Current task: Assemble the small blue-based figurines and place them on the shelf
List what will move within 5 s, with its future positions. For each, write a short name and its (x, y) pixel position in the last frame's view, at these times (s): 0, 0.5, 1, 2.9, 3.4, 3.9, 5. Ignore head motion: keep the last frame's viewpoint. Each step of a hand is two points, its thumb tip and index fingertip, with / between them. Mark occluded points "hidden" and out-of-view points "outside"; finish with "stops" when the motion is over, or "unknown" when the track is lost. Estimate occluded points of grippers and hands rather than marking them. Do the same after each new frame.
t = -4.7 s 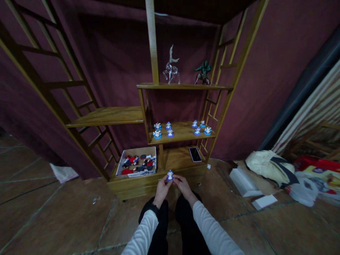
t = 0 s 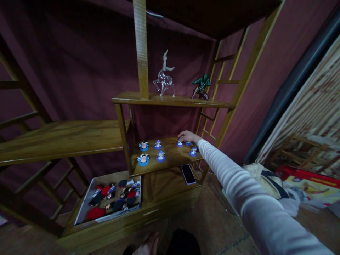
right hand: (180, 141)/(178, 138) (180, 141)/(178, 139) (181, 134)/(179, 132) (178, 145)/(183, 141) (178, 145)/(182, 141) (178, 150)/(183, 142) (167, 227)/(162, 219)

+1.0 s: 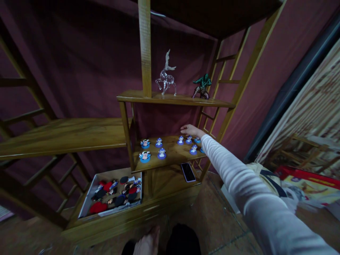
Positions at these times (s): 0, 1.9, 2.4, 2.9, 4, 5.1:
right hand: (181, 132)/(180, 130) (179, 143)/(184, 139) (179, 143)/(183, 140) (179, 148)/(183, 140) (167, 221)/(162, 214) (131, 185)/(130, 186)

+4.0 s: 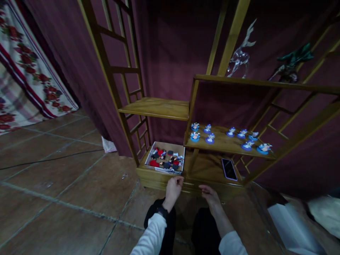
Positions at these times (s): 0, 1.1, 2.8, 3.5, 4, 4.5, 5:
small white and blue figurine: hidden hidden (182, 174) (200, 187) (198, 194) (197, 197) (195, 198)
round purple figurine base: hidden hidden (167, 152) (187, 186) (190, 197) (185, 194) (189, 199)
left hand: (182, 180)/(184, 179) (150, 152)/(149, 150) (167, 152)/(165, 150) (186, 188)/(186, 182) (190, 192)/(191, 193) (183, 188)/(189, 189) (187, 190)/(192, 192)
right hand: (204, 196)/(200, 188) (176, 157)/(175, 158) (183, 169)/(183, 171) (202, 190)/(202, 185) (201, 198)/(200, 192) (200, 201)/(199, 193) (195, 200)/(195, 192)

